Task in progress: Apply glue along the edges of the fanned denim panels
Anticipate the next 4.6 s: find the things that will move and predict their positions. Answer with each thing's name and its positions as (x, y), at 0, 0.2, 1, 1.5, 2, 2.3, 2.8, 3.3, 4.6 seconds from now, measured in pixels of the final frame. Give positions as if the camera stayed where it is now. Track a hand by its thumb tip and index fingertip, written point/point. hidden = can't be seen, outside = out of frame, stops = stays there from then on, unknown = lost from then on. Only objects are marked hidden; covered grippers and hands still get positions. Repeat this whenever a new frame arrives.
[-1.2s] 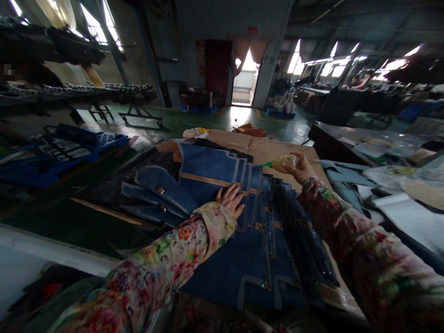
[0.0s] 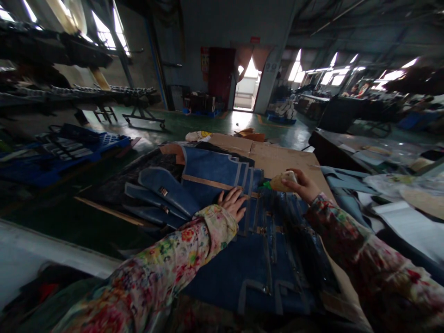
glue squeeze bottle with green nozzle: (282, 182) (283, 180) (281, 196) (281, 215) (283, 209) (283, 213) (276, 223) (277, 210) (275, 181)
right hand: (283, 180)/(286, 171) (283, 181)/(287, 171) (282, 195)/(284, 184) (282, 213)/(282, 201) (285, 212)/(285, 195) (285, 213)/(285, 198) (280, 228)/(277, 206) (280, 215)/(277, 196) (275, 186)/(279, 172)

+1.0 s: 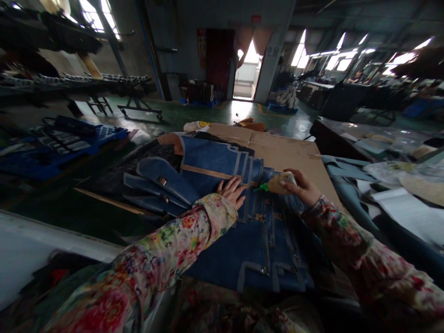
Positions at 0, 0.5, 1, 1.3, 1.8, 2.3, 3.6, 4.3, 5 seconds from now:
glue squeeze bottle with green nozzle: (280, 184) (280, 202) (282, 197) (281, 200) (275, 209) (276, 198) (275, 170) (274, 154) (272, 154)
right hand: (281, 183)/(283, 173) (281, 200)/(281, 189) (284, 199)/(284, 183) (284, 200)/(284, 186) (279, 215)/(276, 194) (278, 202)/(277, 184) (275, 175)/(279, 160) (272, 156)/(279, 146) (271, 152)/(276, 147)

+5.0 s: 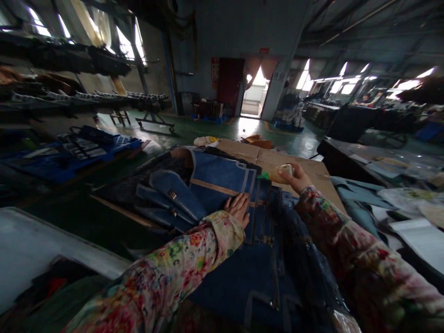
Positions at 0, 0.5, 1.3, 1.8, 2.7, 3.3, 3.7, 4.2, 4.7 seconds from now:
glue squeeze bottle with green nozzle: (281, 174) (282, 190) (280, 199) (280, 210) (286, 220) (271, 221) (271, 218) (272, 206) (274, 198)
left hand: (248, 215)/(250, 200) (248, 214)/(250, 201) (248, 214)/(249, 201) (247, 213)/(250, 201) (243, 198)/(247, 192) (224, 215)/(227, 206) stops
right hand: (280, 172)/(285, 167) (282, 189)/(286, 181) (280, 199)/(283, 189) (280, 210)/(281, 201) (289, 221)/(289, 205) (273, 226)/(274, 206) (274, 222)/(274, 204) (273, 212)/(274, 195) (275, 205)/(278, 189)

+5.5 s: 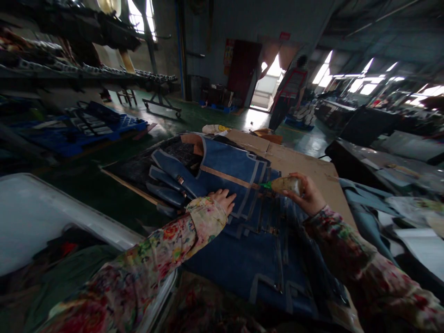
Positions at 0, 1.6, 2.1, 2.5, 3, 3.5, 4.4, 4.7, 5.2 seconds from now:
glue squeeze bottle with green nozzle: (285, 186) hidden (283, 174) (282, 181) (282, 187) (277, 202) (273, 207) (267, 210) (269, 203)

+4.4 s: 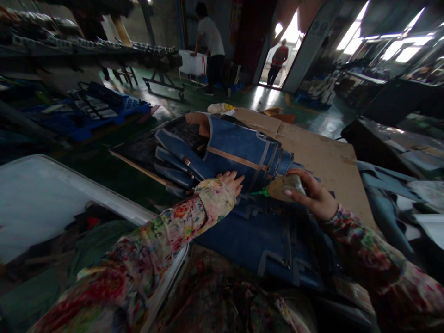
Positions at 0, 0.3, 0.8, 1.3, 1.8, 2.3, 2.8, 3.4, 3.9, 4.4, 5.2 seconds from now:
glue squeeze bottle with green nozzle: (284, 189) (278, 191) (280, 184) (283, 174) (288, 165) (291, 153) (292, 142) (293, 144) (289, 146) (287, 157) (282, 169)
right hand: (286, 192)/(287, 174) (279, 196)/(279, 177) (281, 188)/(282, 170) (283, 182)/(287, 165) (286, 173)/(291, 157) (289, 158)/(297, 144) (290, 141)/(299, 132) (292, 142)/(299, 136) (290, 144)/(294, 138) (288, 156)/(293, 148) (281, 171)/(286, 158)

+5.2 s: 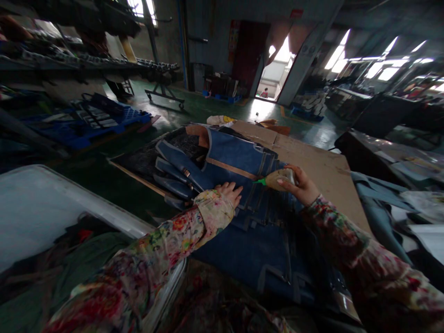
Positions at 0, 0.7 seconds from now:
glue squeeze bottle with green nozzle: (280, 180) (272, 197)
right hand: (279, 182)/(284, 170) (273, 199)/(273, 185)

